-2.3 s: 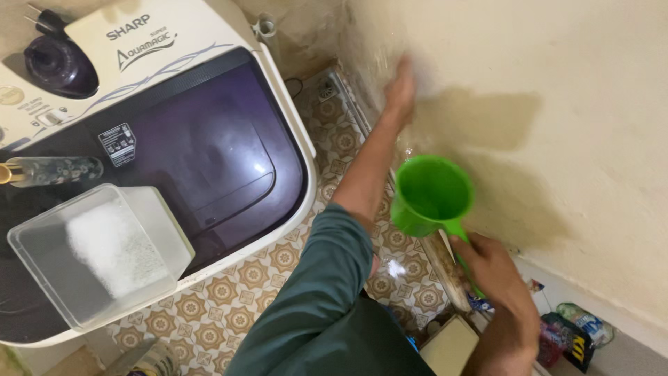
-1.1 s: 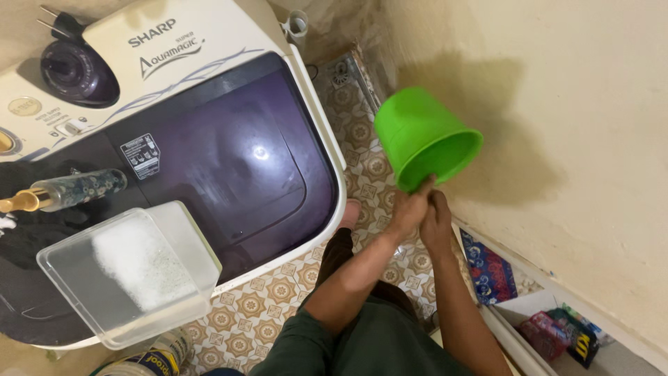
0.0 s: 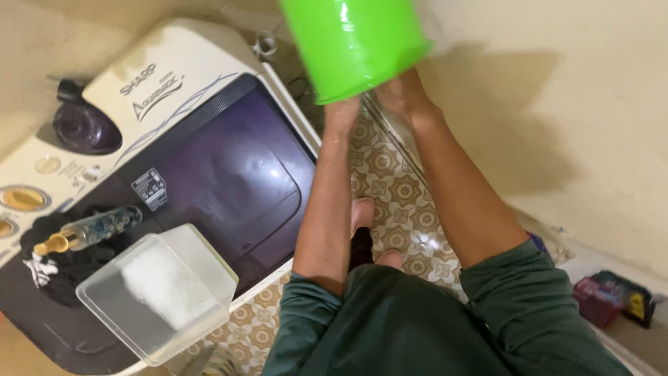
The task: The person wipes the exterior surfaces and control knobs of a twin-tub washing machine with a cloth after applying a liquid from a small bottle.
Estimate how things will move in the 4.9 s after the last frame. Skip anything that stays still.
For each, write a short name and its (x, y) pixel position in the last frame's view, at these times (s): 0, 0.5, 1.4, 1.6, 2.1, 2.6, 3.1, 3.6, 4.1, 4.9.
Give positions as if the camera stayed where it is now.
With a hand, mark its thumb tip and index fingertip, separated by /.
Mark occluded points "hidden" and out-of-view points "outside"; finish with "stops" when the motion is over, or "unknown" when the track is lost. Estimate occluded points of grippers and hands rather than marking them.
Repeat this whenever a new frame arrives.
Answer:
green plastic water dipper: (355, 44) (396, 123) (443, 308) (442, 317) (437, 313) (437, 313) (437, 313) hidden hidden hidden
clear plastic tub of suds: (157, 294) (157, 294) (157, 294) (157, 294) (157, 294) (157, 294) (157, 294) (157, 294) (157, 294) (235, 257)
left hand: (362, 64)/(356, 55) (446, 216)/(443, 186) (339, 216)/(327, 189) (334, 224)/(324, 198) (316, 240)/(308, 244) (280, 303)/(271, 291) (249, 337)/(246, 326) (199, 368)/(201, 354) (200, 326)/(196, 308) (207, 279)/(204, 262)
right hand: (373, 72)/(369, 50) (465, 208)/(472, 183) (484, 336)/(481, 336) (491, 340)/(487, 339) (490, 322)/(486, 327) (463, 331)/(462, 327) (410, 268)/(409, 262) (332, 263)/(334, 254) (302, 237)/(306, 227) (285, 233)/(306, 231)

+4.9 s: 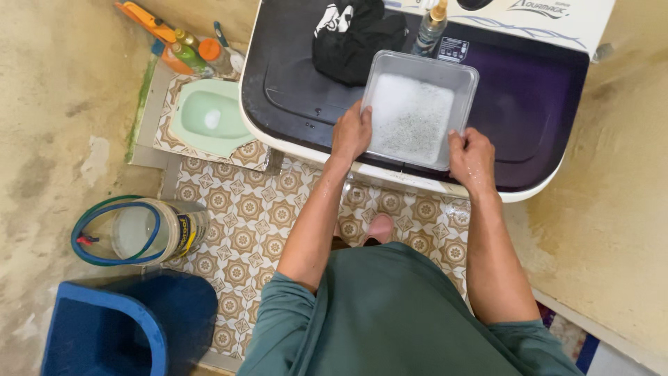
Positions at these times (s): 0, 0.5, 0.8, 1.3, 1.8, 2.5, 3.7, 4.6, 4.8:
clear plastic tub of suds: (417, 111) (394, 120) (327, 133) (205, 157) (204, 172) (243, 163) (243, 153) stops
left hand: (368, 108)/(367, 101) (342, 124)/(340, 117) (277, 152)/(279, 139) (168, 185)/(166, 171) (194, 200)/(191, 195) (239, 186)/(239, 184) (238, 203)/(233, 205) (201, 122)/(202, 113) (220, 86)/(222, 75)
right hand: (455, 133)/(459, 148) (439, 133)/(443, 145) (376, 137)/(385, 147) (254, 145)/(267, 151) (231, 155)/(238, 154) (266, 153)/(271, 153) (278, 162)/(283, 162) (392, 190)/(396, 197) (426, 154)/(424, 152)

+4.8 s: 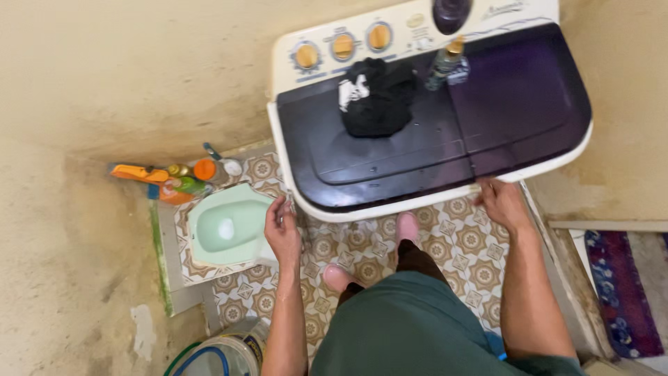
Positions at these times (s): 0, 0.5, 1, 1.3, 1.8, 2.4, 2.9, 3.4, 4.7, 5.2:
small spray bottle with gold cap: (445, 64) (445, 64) (461, 103) (479, 129) (489, 155) (631, 142) (588, 121) (544, 103) (455, 124) (426, 99)
black cloth with white print: (376, 98) (376, 98) (376, 98) (376, 98) (376, 98) (377, 100) (302, 184) (296, 190) (283, 201) (271, 210)
left hand: (287, 208)/(282, 198) (365, 167)/(360, 158) (444, 136)/(422, 112) (494, 155)/(474, 143) (496, 187)/(478, 132) (388, 109)/(383, 99) (282, 178)/(276, 166) (273, 188)/(268, 176) (260, 200)/(253, 189) (244, 212)/(238, 202)
right hand: (486, 186)/(479, 184) (468, 95)/(477, 71) (461, 100)/(471, 87) (486, 119)/(499, 93) (485, 151)/(519, 104) (615, 131)/outside (579, 118)/(623, 85) (534, 97)/(565, 63) (445, 123)/(460, 84) (414, 97)/(428, 63)

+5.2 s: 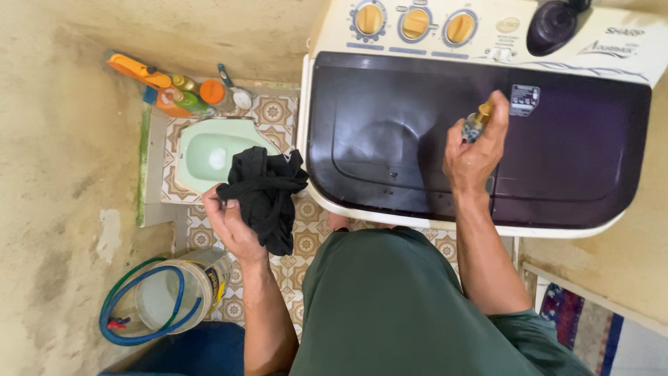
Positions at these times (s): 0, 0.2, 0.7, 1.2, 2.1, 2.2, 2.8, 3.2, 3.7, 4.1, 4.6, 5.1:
small spray bottle with gold cap: (475, 124) (470, 102) (434, 90) (409, 106) (379, 170) (379, 177) (443, 216) (384, 185) (409, 188) (511, 214) (560, 221) (636, 198)
black cloth with white print: (264, 194) (259, 194) (252, 199) (249, 199) (254, 198) (255, 197) (268, 191) (267, 194) (267, 193) (272, 190) (288, 188) (338, 188)
left hand: (233, 202)/(228, 187) (227, 202)/(222, 187) (221, 204)/(219, 190) (221, 203)/(220, 190) (228, 199)/(227, 188) (229, 199)/(228, 188) (242, 191)/(242, 179) (241, 193)/(242, 182) (242, 192)/(243, 182) (249, 191)/(249, 178) (258, 188)/(257, 174) (300, 194)/(298, 178)
right hand: (464, 122)/(498, 92) (457, 102)/(495, 71) (425, 91)/(450, 58) (402, 109)/(420, 69) (372, 174)/(374, 145) (372, 182)/(375, 153) (436, 218)/(452, 190) (379, 190)/(382, 158) (405, 191)/(413, 160) (507, 211)/(538, 189) (555, 213)/(591, 199) (633, 193)/outside

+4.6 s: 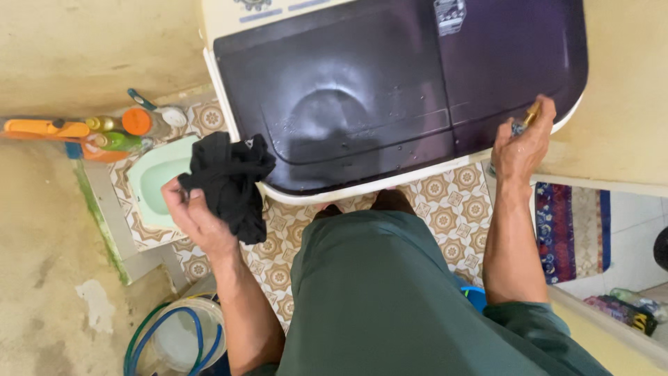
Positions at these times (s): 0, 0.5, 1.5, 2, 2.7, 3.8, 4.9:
small spray bottle with gold cap: (520, 127) (588, 80) (573, 118) (538, 95) (339, 158) (246, 162) (245, 161)
black cloth with white print: (229, 183) (268, 171) (296, 168) (398, 133) (412, 119) (394, 53) (445, 36)
left hand: (198, 194)/(191, 179) (240, 184)/(232, 169) (278, 177)/(271, 161) (409, 129)/(394, 111) (368, 161)/(343, 138) (255, 151)/(227, 153) (252, 150)/(225, 153)
right hand: (514, 122)/(543, 95) (583, 76)/(626, 41) (559, 103)/(620, 71) (547, 73)/(552, 62) (410, 139)/(408, 102) (366, 67)/(376, 27) (433, 41)/(452, 14)

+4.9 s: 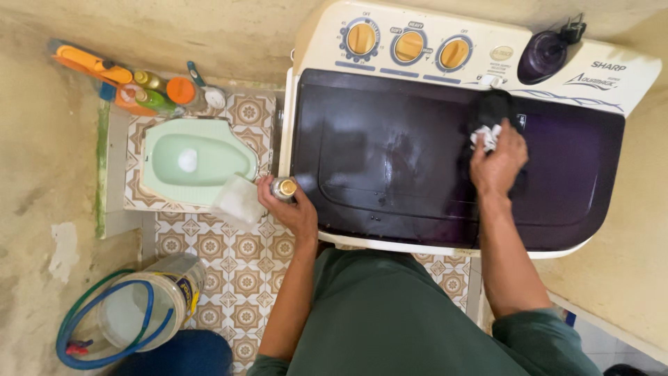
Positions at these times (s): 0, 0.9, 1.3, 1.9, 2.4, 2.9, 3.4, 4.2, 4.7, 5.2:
small spray bottle with gold cap: (284, 189) (281, 191) (278, 191) (274, 190) (272, 192) (273, 193) (260, 197) (249, 187) (265, 185) (266, 185)
black cloth with white print: (493, 136) (487, 52) (484, 130) (502, 166) (490, 192) (501, 172) (564, 139) (599, 196) (569, 193) (394, 186)
left hand: (293, 180)/(269, 177) (291, 180)/(267, 178) (290, 180)/(265, 180) (288, 182)/(262, 181) (287, 183)/(261, 182) (287, 182)/(262, 180) (274, 187)/(243, 190) (268, 175)/(237, 180) (279, 179)/(251, 179) (279, 176)/(252, 178)
right hand: (481, 136)/(506, 121) (480, 64)/(506, 32) (475, 137)/(501, 116) (559, 151)/(556, 137) (484, 217)/(519, 193) (466, 164)/(493, 136) (534, 131)/(552, 107) (552, 208)/(599, 180) (518, 192)/(561, 171) (352, 207)/(379, 162)

